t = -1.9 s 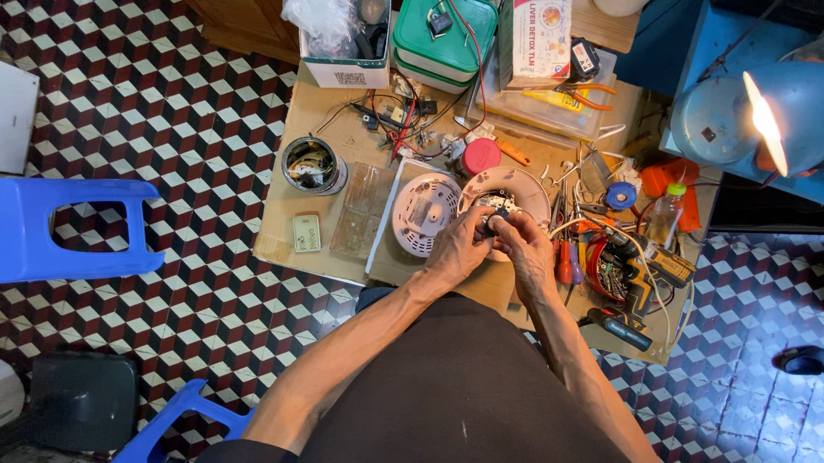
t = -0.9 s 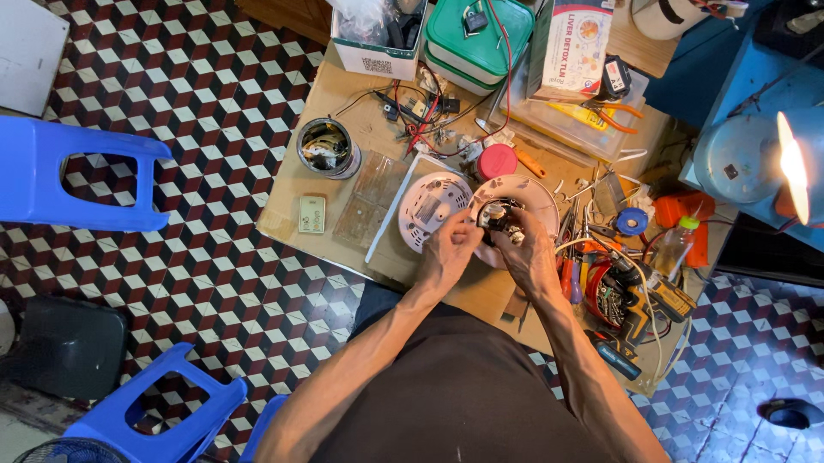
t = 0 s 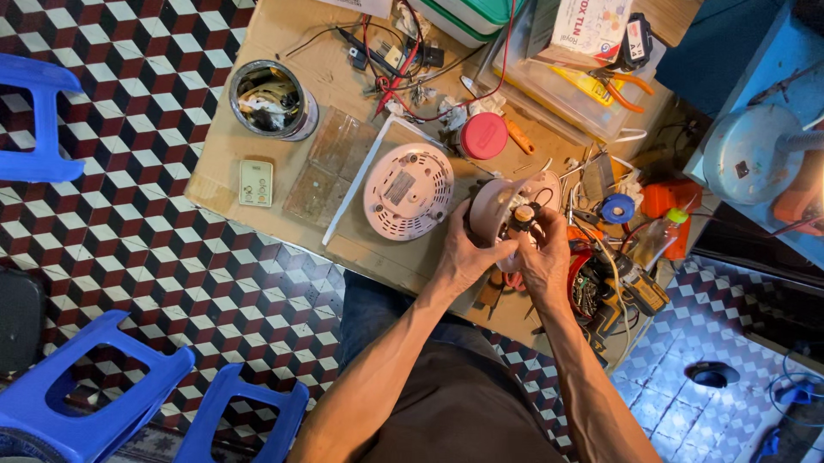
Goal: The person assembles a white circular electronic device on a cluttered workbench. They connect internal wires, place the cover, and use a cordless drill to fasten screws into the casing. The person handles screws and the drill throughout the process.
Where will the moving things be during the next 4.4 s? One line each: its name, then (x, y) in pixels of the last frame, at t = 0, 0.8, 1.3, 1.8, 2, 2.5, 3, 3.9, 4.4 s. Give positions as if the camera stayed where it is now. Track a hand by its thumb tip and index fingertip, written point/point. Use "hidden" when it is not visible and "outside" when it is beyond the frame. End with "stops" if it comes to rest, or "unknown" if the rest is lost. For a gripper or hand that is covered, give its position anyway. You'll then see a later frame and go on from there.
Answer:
pink round appliance housing with cord: (510, 219) (525, 227) (525, 228) (524, 224) (524, 224) (517, 221) (506, 216) (477, 219) (480, 221)
small black rotary switch: (523, 217) hidden hidden hidden hidden (529, 224) (502, 224) (472, 208) (444, 211)
left hand: (513, 247)/(471, 199) (526, 271)/(493, 200) (525, 272)/(493, 200) (528, 272)/(491, 201) (528, 273)/(491, 202) (513, 260)/(475, 198) (478, 242)/(472, 211) (422, 209)/(426, 205) (425, 211)/(435, 198)
right hand: (520, 231)/(534, 211) (528, 245)/(543, 233) (527, 246)/(545, 233) (528, 242)/(545, 229) (529, 242)/(543, 230) (520, 239)/(536, 219) (495, 232)/(514, 206) (480, 224)/(489, 200) (452, 210)/(454, 213)

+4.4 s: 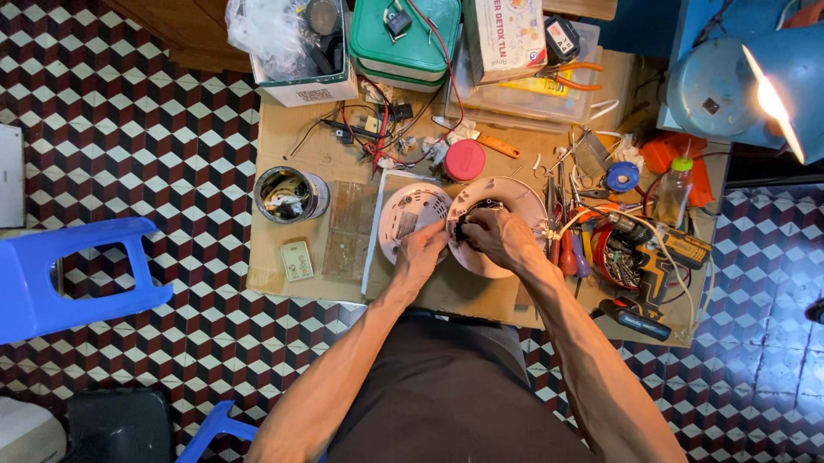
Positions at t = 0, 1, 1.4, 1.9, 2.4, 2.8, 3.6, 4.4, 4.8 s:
pink round appliance housing with cord: (497, 226) (478, 222) (480, 221) (473, 218) stops
small black rotary switch: (462, 229) (436, 224) (440, 224) (433, 223) stops
left hand: (446, 234)/(452, 219) (434, 231)/(429, 221) (432, 230)/(430, 229) (431, 224)/(433, 223) (428, 228)/(425, 231) (426, 232)/(427, 227) (422, 229)/(430, 214) (428, 227)/(429, 228) (430, 229)/(432, 223)
right hand: (468, 226)/(472, 228) (443, 222)/(452, 225) (466, 225)/(464, 212) (488, 245)/(490, 233) (453, 241)/(456, 228) (439, 229)/(435, 233) (437, 223)/(430, 240) (444, 232)/(434, 243) (440, 234)/(434, 242)

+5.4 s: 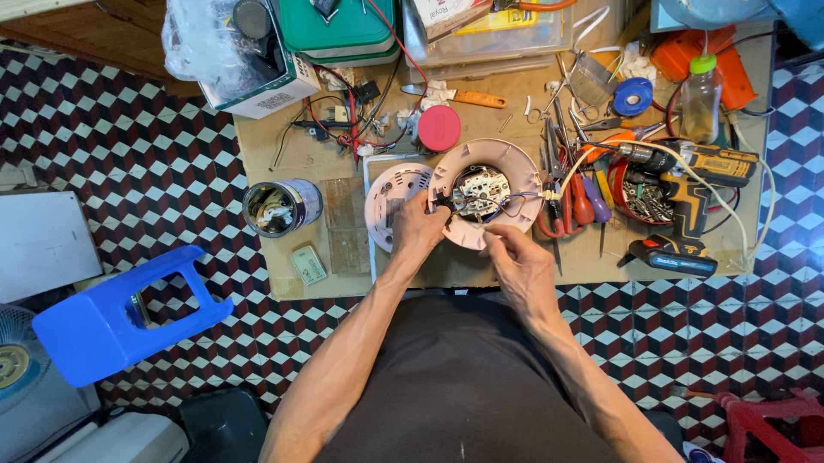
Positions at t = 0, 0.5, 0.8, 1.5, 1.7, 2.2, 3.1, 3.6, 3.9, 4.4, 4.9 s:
left hand: (443, 209)/(437, 207) (443, 209)/(445, 204) (444, 210)/(445, 205) (442, 208)/(446, 205) (442, 209)/(445, 203) (452, 208)/(454, 203) (457, 211)/(459, 202) (454, 212)/(457, 205) stops
right hand: (488, 240)/(485, 231) (484, 197)/(485, 190) (468, 227)/(466, 214) (485, 234)/(483, 211) (506, 233)/(510, 209) (521, 226)/(532, 205) (495, 251)/(513, 222) (496, 241)/(501, 217) (497, 241)/(496, 229) (511, 213)/(512, 203) (498, 181)/(494, 171)

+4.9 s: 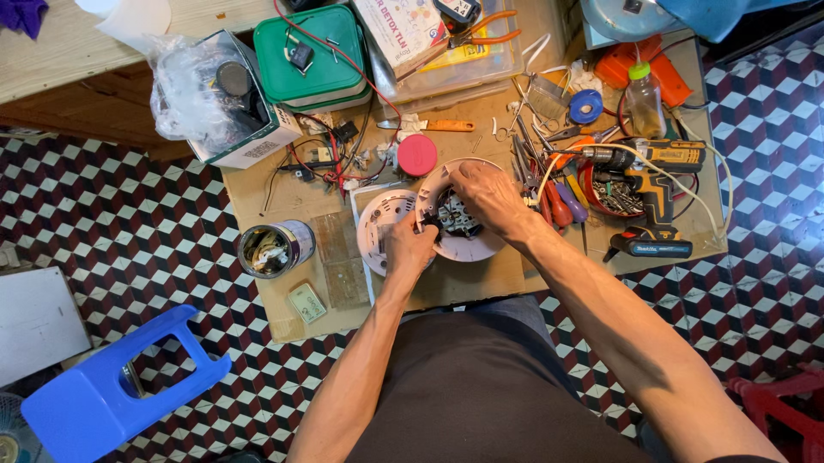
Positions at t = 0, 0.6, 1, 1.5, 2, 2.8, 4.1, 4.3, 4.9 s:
left hand: (432, 226)/(432, 222) (433, 236)/(446, 198) (432, 237)/(443, 201) (433, 239)/(441, 200) (431, 240)/(438, 200) (434, 236)/(432, 195) (432, 236)/(434, 203) (431, 237)/(436, 192) (433, 236)/(453, 199)
right hand: (463, 190)/(458, 181) (463, 195)/(468, 191) (464, 196)/(454, 186) (470, 198)/(451, 187) (470, 202)/(464, 200) (462, 197)/(449, 194) (490, 183)/(479, 168) (479, 204)/(474, 188) (468, 197)/(468, 191)

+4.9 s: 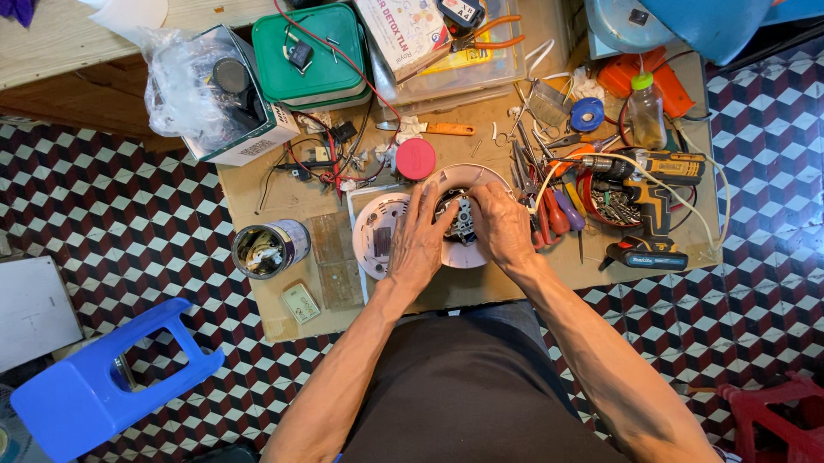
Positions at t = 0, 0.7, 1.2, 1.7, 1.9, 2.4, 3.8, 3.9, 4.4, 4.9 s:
left hand: (434, 238)/(456, 202) (436, 240)/(450, 204) (434, 239)/(449, 202) (435, 236)/(449, 202) (433, 237)/(448, 203) (433, 236)/(449, 202) (433, 238)/(449, 205) (433, 237)/(448, 206) (433, 239)/(448, 204) (420, 236)/(434, 201)
right hand: (471, 200)/(471, 195) (473, 195)/(471, 190) (519, 210)/(515, 194) (507, 228)/(501, 210) (504, 233)/(499, 211) (506, 229)/(503, 210) (523, 186)/(530, 170) (523, 188)/(530, 171) (520, 187)/(514, 186) (514, 189)/(519, 168)

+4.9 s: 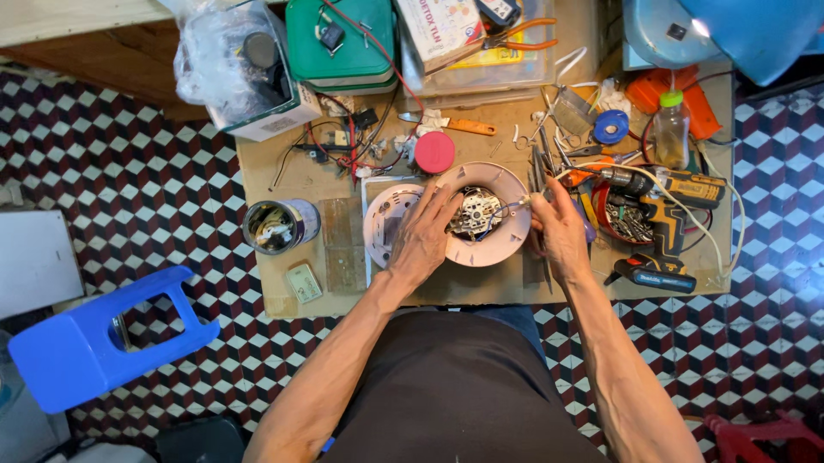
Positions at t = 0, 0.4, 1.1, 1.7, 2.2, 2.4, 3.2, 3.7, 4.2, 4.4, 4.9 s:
pink round appliance housing with cord: (479, 213) (465, 212) (465, 212) (465, 212) hidden hidden (468, 233) (470, 224) (473, 225) (478, 225) (507, 212)
pink round vented base cover: (398, 226) (400, 219) (364, 222) (477, 233) (459, 228) (455, 228) (466, 228) (469, 220) (470, 222) (473, 222) (501, 212)
left hand: (437, 231)/(455, 197) (379, 231)/(357, 219) (332, 262)/(340, 247) (443, 278)/(441, 263) (424, 269)/(409, 243) (415, 260)/(407, 241) (423, 255)/(407, 238) (428, 240)/(412, 226) (438, 245)/(411, 216) (484, 253)/(443, 188) (529, 185)/(500, 143)
right hand: (538, 197)/(545, 178) (569, 237)/(570, 227) (513, 267)/(502, 260) (529, 257)/(531, 234) (516, 245)/(517, 222) (516, 251)/(519, 226) (524, 246)/(524, 227) (517, 233)/(524, 213) (522, 235)/(533, 219) (525, 233)/(528, 225) (541, 240)/(535, 243)

